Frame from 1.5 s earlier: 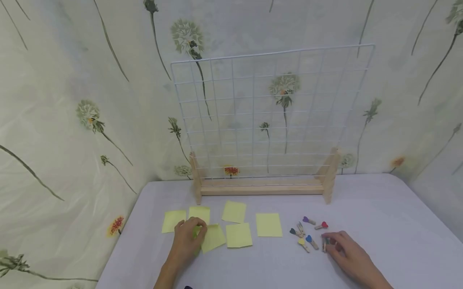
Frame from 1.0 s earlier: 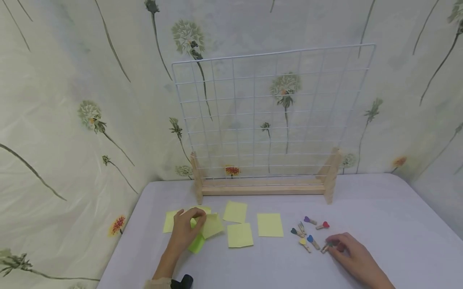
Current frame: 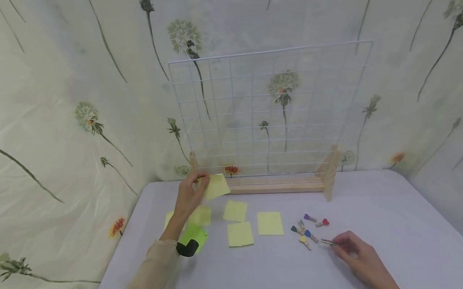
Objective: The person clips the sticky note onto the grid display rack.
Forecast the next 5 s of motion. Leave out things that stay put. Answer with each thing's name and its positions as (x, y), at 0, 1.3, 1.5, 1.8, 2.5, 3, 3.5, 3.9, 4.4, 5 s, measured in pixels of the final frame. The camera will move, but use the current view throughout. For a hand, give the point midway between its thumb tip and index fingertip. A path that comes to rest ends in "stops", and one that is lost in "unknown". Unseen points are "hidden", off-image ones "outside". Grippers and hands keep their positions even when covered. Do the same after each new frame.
pale yellow sticky note: (216, 186) (211, 139) (212, 130) (213, 125) (218, 113) (218, 109) (218, 106) (217, 101) (218, 97) (219, 97)
wooden clip with teal heart: (328, 242) (314, 218) (305, 210) (298, 196) (273, 157) (249, 128) (236, 102) (228, 85) (224, 75) (223, 74)
left hand: (219, 176) (215, 128) (216, 121) (215, 115) (216, 102) (216, 97) (215, 94) (215, 89) (216, 86) (216, 85)
right hand: (335, 240) (322, 211) (315, 204) (308, 191) (283, 155) (260, 127) (246, 101) (238, 85) (233, 76) (233, 74)

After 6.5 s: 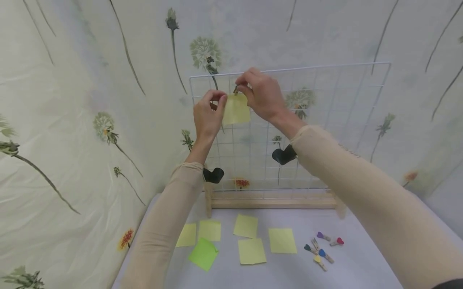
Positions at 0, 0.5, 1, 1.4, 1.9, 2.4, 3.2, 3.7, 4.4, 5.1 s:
left hand: (234, 97) (235, 97) (235, 97) (235, 97) (234, 97) (232, 97) (231, 114) (235, 132) (243, 158) (240, 194)
right hand: (246, 88) (243, 87) (242, 88) (242, 88) (242, 87) (248, 100) (272, 141) (280, 164) (284, 183) (292, 196)

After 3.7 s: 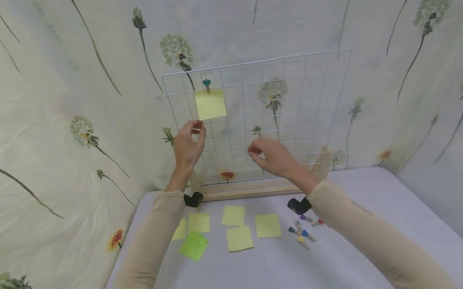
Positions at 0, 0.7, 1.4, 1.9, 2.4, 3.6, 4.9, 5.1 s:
left hand: (213, 127) (223, 151) (224, 186) (218, 203) (215, 216) (205, 229) stops
right hand: (258, 154) (264, 171) (272, 183) (282, 192) (289, 198) (305, 220) (307, 233) (305, 234)

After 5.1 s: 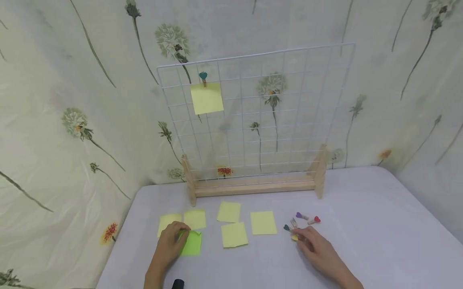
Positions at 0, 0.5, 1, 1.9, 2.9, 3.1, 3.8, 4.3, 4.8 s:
bright green sticky note: (190, 243) (194, 242) (199, 238) (216, 216) (231, 182) (235, 174) (244, 151) (250, 128) (251, 124)
left hand: (199, 228) (201, 226) (206, 222) (221, 200) (233, 168) (236, 160) (245, 137) (252, 116) (252, 109)

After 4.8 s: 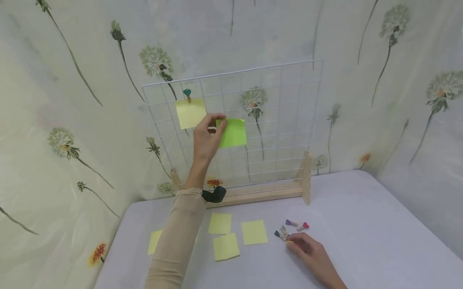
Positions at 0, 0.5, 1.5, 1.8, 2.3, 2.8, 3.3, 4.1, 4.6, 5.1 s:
bright green sticky note: (232, 133) (234, 126) (236, 118) (234, 115) (232, 114) (232, 114) (230, 113) (231, 109) stops
wooden clip with yellow heart: (288, 242) (294, 230) (273, 154) (266, 135) (257, 116) (249, 100) (238, 95) (228, 90) stops
left hand: (235, 120) (234, 115) (236, 107) (233, 104) (231, 103) (232, 102) (232, 102) (230, 97) stops
right hand: (296, 237) (303, 224) (283, 153) (276, 135) (266, 115) (259, 99) (247, 94) (236, 89) (236, 86) (234, 85)

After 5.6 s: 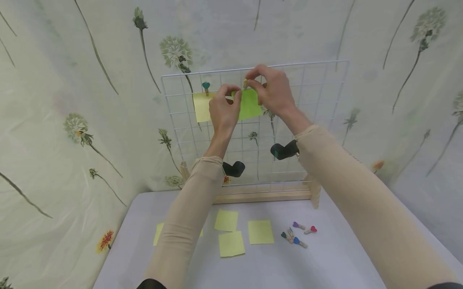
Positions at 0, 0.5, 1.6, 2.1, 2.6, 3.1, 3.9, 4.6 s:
left hand: (248, 93) (248, 92) (249, 92) (248, 92) (246, 95) (243, 101) (251, 144) (251, 179)
right hand: (255, 82) (254, 83) (252, 85) (253, 85) (258, 88) (266, 104) (275, 155) (276, 191)

